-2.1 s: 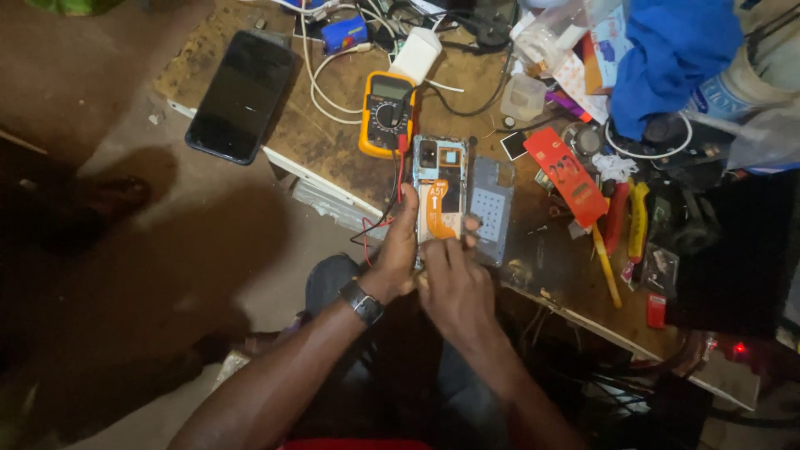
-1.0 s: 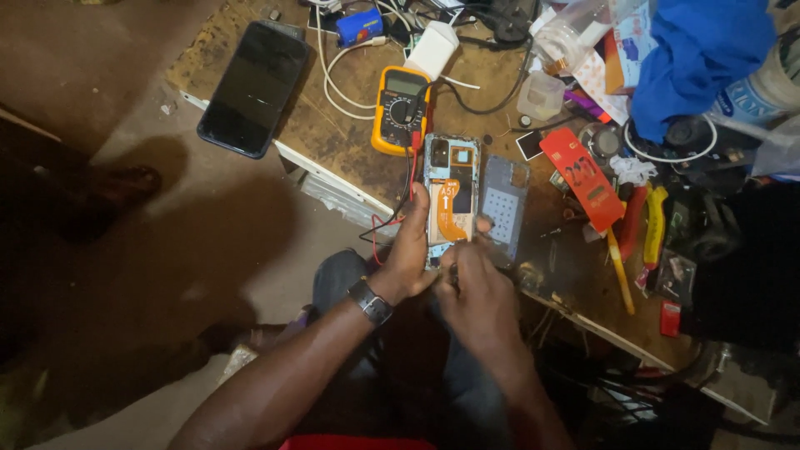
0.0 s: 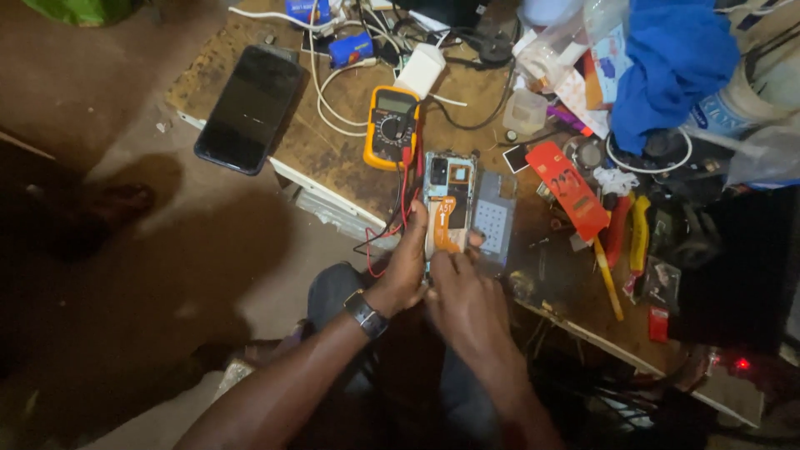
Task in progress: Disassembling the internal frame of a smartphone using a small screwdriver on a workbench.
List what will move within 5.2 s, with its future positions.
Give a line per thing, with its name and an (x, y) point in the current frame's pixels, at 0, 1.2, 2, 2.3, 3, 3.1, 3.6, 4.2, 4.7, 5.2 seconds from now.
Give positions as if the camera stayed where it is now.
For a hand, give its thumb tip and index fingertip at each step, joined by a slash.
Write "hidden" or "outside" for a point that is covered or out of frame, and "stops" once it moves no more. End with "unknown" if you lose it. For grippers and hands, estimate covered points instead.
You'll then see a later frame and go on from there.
small green screwdriver with black cap: hidden (464, 285) (451, 285) (459, 288) (478, 290) (481, 291) (500, 294) stops
left hand: (422, 196)/(476, 211) (404, 197)/(469, 216) (406, 200)/(472, 215) (410, 197)/(473, 211) (410, 199)/(477, 221) stops
right hand: (428, 289)/(437, 277) (446, 280)/(447, 273) (441, 285)/(445, 277) (447, 289)/(450, 280) (433, 279)/(437, 272) (432, 277)/(435, 272) (522, 301)/(513, 287) (512, 314)/(503, 297) (508, 311)/(499, 296) (480, 303)/(515, 288)

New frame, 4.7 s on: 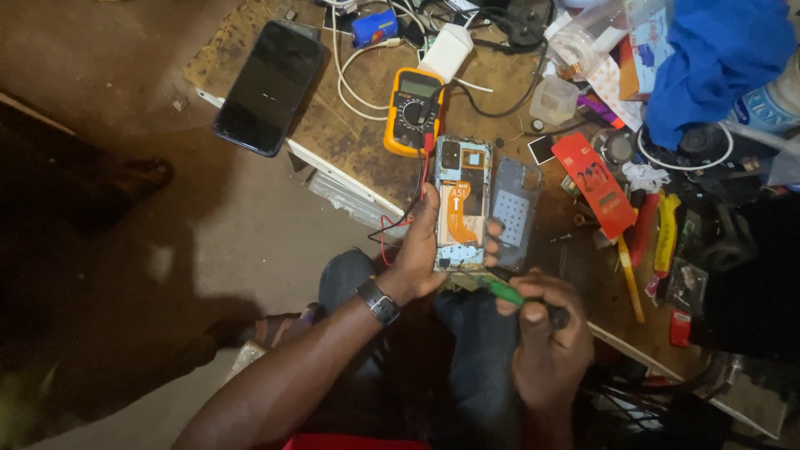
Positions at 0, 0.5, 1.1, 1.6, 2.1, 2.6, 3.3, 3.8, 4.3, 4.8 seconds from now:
right hand: (531, 308)/(521, 291) (499, 297)/(538, 283) (514, 308)/(524, 295) (509, 309)/(520, 297) (509, 306)/(518, 299) (507, 305)/(517, 295) (501, 307)/(508, 300) (495, 306)/(519, 295) (508, 312)/(516, 299) (509, 310)/(523, 303)

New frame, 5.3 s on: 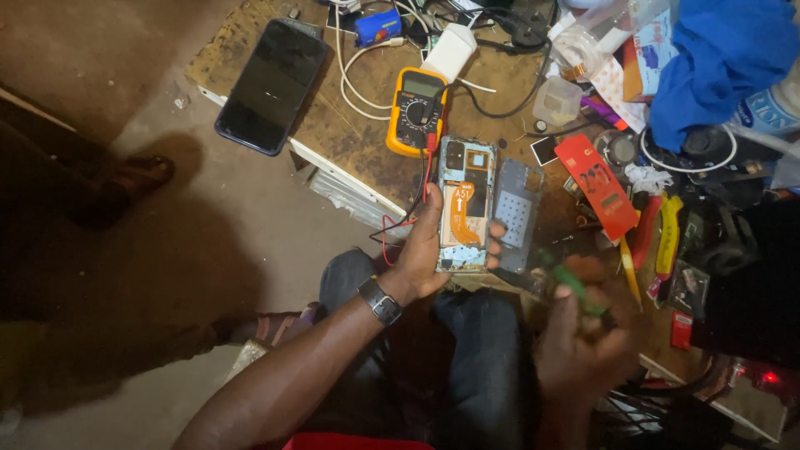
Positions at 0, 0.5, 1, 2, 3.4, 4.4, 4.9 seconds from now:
opened light-blue smartphone with orange flex cable: (466, 204) (492, 236) (493, 239) (473, 207) stops
small green screwdriver with black cap: (571, 281) (540, 267) (556, 291) (542, 320) (485, 301) stops
left hand: (429, 188)/(488, 200) (458, 211)/(525, 243) (460, 210)/(525, 231) (435, 188)/(507, 211) (446, 191)/(507, 215) stops
right hand: (570, 288)/(610, 281) (540, 276)/(543, 275) (562, 308)/(574, 305) (545, 322)/(581, 328) (488, 307)/(491, 302) (476, 313)/(491, 304) (483, 319)/(493, 315)

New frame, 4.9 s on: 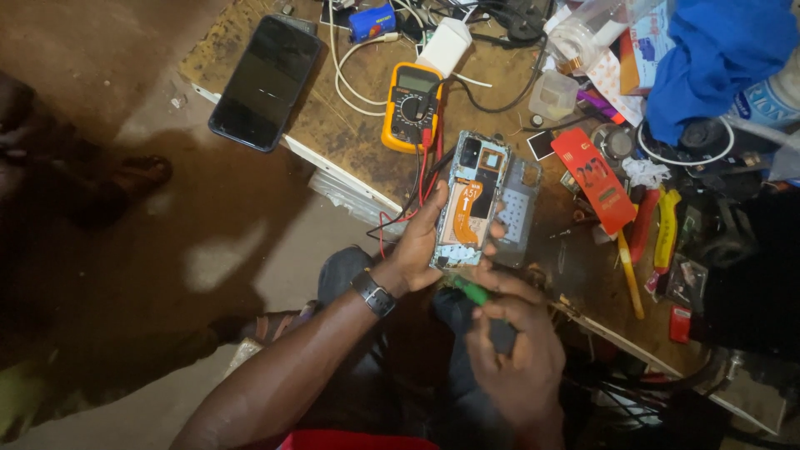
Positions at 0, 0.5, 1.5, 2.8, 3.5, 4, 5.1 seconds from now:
opened light-blue smartphone with orange flex cable: (470, 201) (470, 201) (468, 202) (460, 197) (462, 197) (460, 195) (456, 194)
small green screwdriver with black cap: (479, 296) (491, 300) (458, 271) (470, 287) hidden hidden (461, 271)
left hand: (441, 184)/(504, 207) (441, 185)/(503, 208) (449, 173)/(494, 214) (428, 183)/(487, 194) (433, 186)/(490, 193) (433, 185)/(487, 193) (422, 180)/(484, 190)
right hand: (480, 312)/(490, 309) (496, 310)/(501, 307) (445, 273)/(457, 260) (452, 270)/(464, 272) (443, 267)/(448, 276) (447, 263)/(441, 267) (443, 256)/(457, 264)

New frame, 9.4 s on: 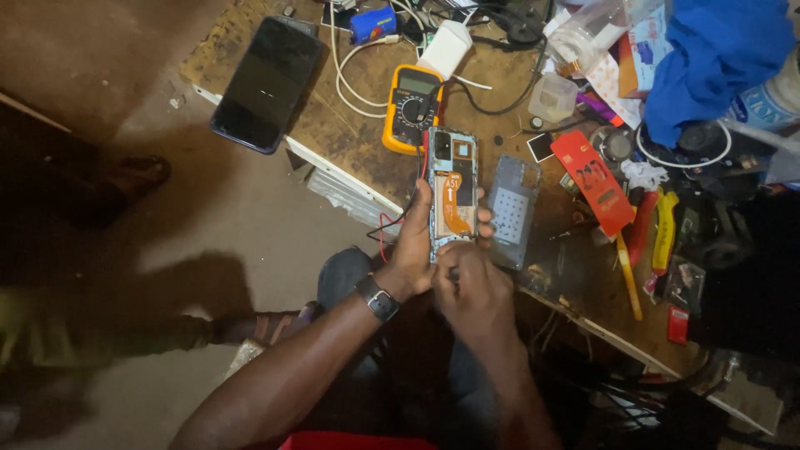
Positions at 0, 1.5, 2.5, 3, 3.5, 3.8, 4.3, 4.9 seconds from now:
opened light-blue smartphone with orange flex cable: (452, 195) (452, 195) (452, 195) (452, 196) (453, 196) (453, 196) (459, 198) (493, 230)
small green screwdriver with black cap: (454, 274) (456, 284) (493, 292) (515, 296) (511, 288) (510, 289) (580, 283) (542, 272)
left hand: (419, 181)/(486, 192) (420, 183)/(485, 194) (416, 179)/(487, 190) (415, 182)/(485, 194) (415, 181)/(486, 192) (417, 183)/(487, 193) (424, 184)/(491, 197) (459, 209)/(526, 246)
right hand: (431, 257)/(447, 269) (436, 264)/(447, 264) (481, 260)/(478, 256) (532, 295)/(552, 290) (532, 288)/(545, 283) (533, 288)/(544, 284) (598, 282)/(608, 289) (544, 285)/(558, 284)

